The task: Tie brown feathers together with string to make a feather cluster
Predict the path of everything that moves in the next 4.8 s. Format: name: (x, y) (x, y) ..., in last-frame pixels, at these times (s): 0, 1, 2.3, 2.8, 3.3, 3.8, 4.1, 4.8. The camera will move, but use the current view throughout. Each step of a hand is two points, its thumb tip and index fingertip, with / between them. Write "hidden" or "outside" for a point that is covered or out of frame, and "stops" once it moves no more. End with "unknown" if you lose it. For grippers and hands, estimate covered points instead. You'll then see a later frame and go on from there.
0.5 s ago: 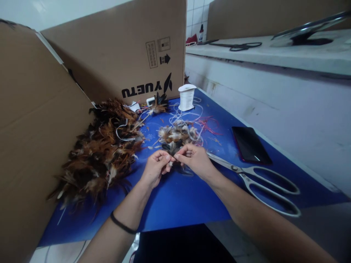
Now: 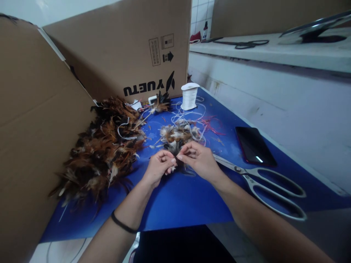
left hand: (177, 158)/(172, 158) (176, 158)/(173, 160) (174, 159)/(171, 159) (173, 160)/(174, 159) (172, 159)/(173, 158) (171, 155)/(166, 155) (167, 153)/(162, 153) (163, 152)/(157, 151)
right hand: (178, 156)/(182, 154) (179, 158)/(173, 158) (178, 159)/(173, 158) (176, 158)/(175, 156) (175, 158)/(178, 156) (178, 158)/(183, 154) (180, 156)/(186, 153) (182, 157)/(190, 153)

